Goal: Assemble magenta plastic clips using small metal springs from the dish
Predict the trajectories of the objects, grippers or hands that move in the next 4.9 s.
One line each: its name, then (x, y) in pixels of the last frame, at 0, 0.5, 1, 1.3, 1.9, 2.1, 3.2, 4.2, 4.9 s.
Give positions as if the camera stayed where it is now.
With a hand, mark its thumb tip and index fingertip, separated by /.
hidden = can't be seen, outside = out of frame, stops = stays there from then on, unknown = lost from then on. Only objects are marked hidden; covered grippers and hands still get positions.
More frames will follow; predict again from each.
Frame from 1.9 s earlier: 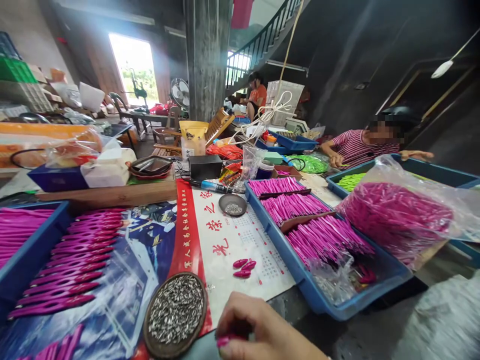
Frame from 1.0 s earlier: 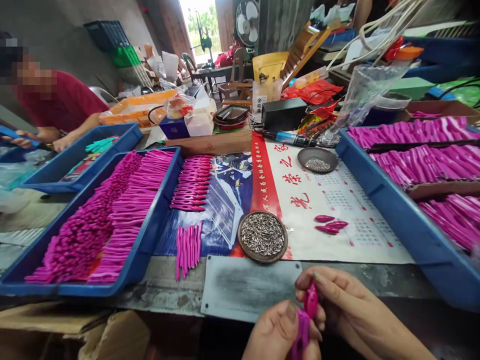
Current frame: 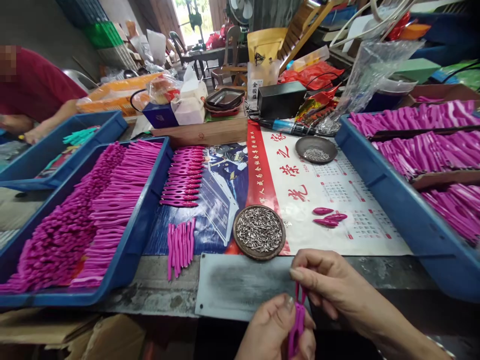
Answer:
magenta plastic clip head: (300, 291) (300, 292) (299, 291) (301, 300) (299, 317) (289, 306) (251, 278) (262, 280) (267, 282)
magenta clip handle pair: (296, 330) (294, 332) (296, 332) (301, 343) (295, 352) (288, 341) (250, 314) (260, 316) (266, 319)
left hand: (287, 296)/(306, 321) (286, 300)/(304, 325) (286, 300)/(307, 325) (291, 308)/(311, 335) (287, 304)/(311, 342) (277, 299)/(300, 314) (243, 280)/(264, 289) (255, 283)/(271, 321) (260, 286)/(272, 307)
right hand: (287, 268)/(299, 283) (290, 267)/(302, 285) (292, 268)/(303, 286) (291, 273)/(304, 294) (290, 286)/(304, 311) (281, 281)/(294, 301) (259, 227)/(259, 235) (270, 285)/(281, 313) (271, 292)/(279, 321)

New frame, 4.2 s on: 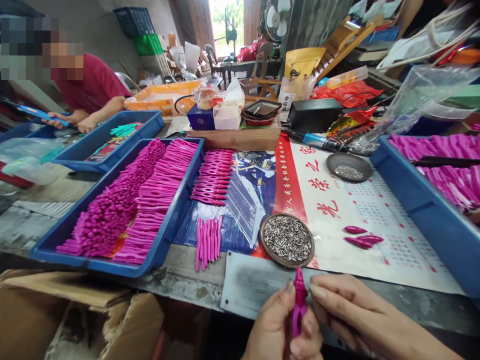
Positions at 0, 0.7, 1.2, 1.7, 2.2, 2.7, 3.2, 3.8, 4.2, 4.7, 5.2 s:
magenta plastic clip head: (299, 283) (302, 286) (314, 300) (306, 260) (254, 239) (274, 272) (280, 277) (285, 281) (283, 281) (295, 290) (313, 293)
magenta clip handle pair: (298, 317) (300, 322) (308, 340) (307, 295) (256, 281) (272, 302) (278, 307) (282, 313) (280, 312) (292, 323) (311, 328)
left hand: (295, 283)/(306, 325) (297, 288)/(304, 313) (304, 302)/(312, 316) (295, 260)/(315, 290) (255, 240)/(266, 247) (268, 274)/(285, 283) (275, 278)/(291, 290) (279, 282)/(295, 295) (277, 282)/(294, 296) (286, 291)/(304, 306) (308, 290)/(317, 341)
right hand: (307, 289)/(314, 321) (308, 296)/(312, 328) (311, 308)/(314, 317) (309, 260)/(311, 274) (314, 260)/(309, 268) (315, 275)/(303, 288) unknown

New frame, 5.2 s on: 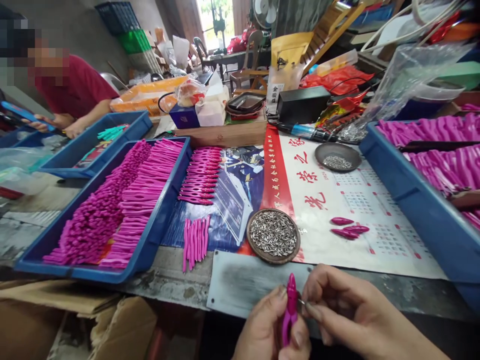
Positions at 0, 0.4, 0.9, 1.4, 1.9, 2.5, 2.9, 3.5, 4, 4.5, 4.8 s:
magenta plastic clip head: (292, 290) (295, 290) (295, 291) (298, 298) (300, 299) (300, 292) (303, 299) (304, 303) (279, 253) (280, 261) (291, 275)
magenta clip handle pair: (288, 325) (291, 325) (289, 327) (292, 332) (295, 335) (293, 331) (295, 341) (296, 345) (280, 296) (276, 300) (287, 306)
left hand: (286, 288)/(295, 337) (286, 288)/(296, 306) (287, 290)/(296, 306) (289, 299)/(301, 314) (289, 299)/(307, 307) (286, 293)/(306, 305) (296, 302)/(311, 311) (296, 302)/(304, 311) (278, 253)/(284, 267) (274, 257)/(291, 272) (283, 268)/(294, 300)
right hand: (302, 302)/(311, 310) (299, 302)/(313, 309) (296, 299)/(310, 304) (297, 309)/(299, 294) (293, 323)/(297, 309) (289, 308)/(289, 305) (301, 320)/(295, 311) (301, 320)/(289, 304) (275, 257)/(289, 259) (278, 235)/(286, 245) (284, 252)/(291, 258)

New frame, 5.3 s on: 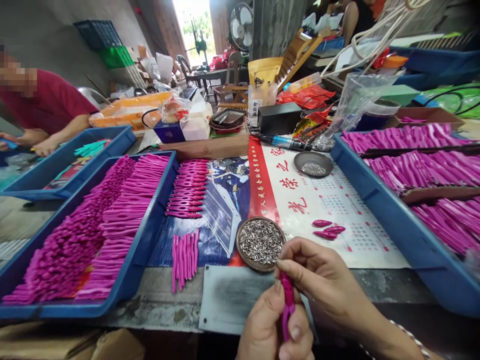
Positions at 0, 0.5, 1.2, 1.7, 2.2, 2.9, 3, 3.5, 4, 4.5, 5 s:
magenta plastic clip head: (287, 287) (285, 282) (284, 282) (298, 294) (274, 295) (281, 292) (283, 292) (281, 290) (284, 288) (290, 294) (290, 302)
magenta clip handle pair: (287, 320) (286, 319) (286, 320) (296, 339) (273, 335) (279, 329) (281, 330) (281, 326) (284, 329) (288, 342) (288, 340)
left hand: (279, 282)/(296, 329) (279, 283)/(297, 307) (279, 281)/(294, 308) (290, 297)/(305, 302) (265, 296)/(287, 310) (271, 294)/(292, 305) (274, 294)/(295, 305) (273, 286)/(291, 311) (280, 291)/(292, 303) (286, 302)/(295, 308) (279, 294)/(294, 357)
right hand: (276, 261)/(282, 267) (307, 275)/(302, 283) (296, 281)/(295, 294) (292, 298)/(289, 297) (271, 241)/(268, 245) (269, 235)/(269, 241) (268, 234)/(271, 239) (287, 288)/(289, 295) (288, 292)/(290, 304) (293, 299)/(284, 289) (289, 280)/(298, 305)

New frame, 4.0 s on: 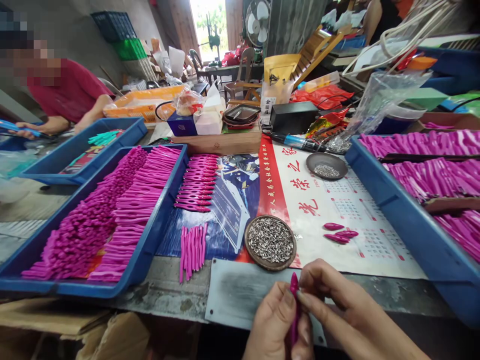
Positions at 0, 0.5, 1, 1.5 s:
magenta plastic clip head: (294, 286) (300, 292) (300, 300) hidden
magenta clip handle pair: (294, 326) (297, 339) (298, 337) (279, 339)
left hand: (290, 289)/(300, 302) (296, 300)/(304, 307) (289, 291)/(303, 355) (286, 307)/(292, 325)
right hand: (299, 290)/(301, 303) (304, 297)/(295, 287) (301, 278)/(309, 304) (302, 320)/(275, 330)

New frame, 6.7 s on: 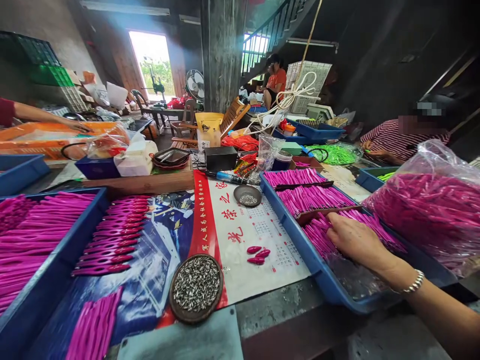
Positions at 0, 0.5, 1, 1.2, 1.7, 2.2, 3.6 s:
magenta plastic clip handle: hidden (308, 310) outside outside outside outside outside
right hand: (333, 226)/(329, 226) (308, 309)/(299, 293) outside outside outside outside (214, 347)/(235, 359)

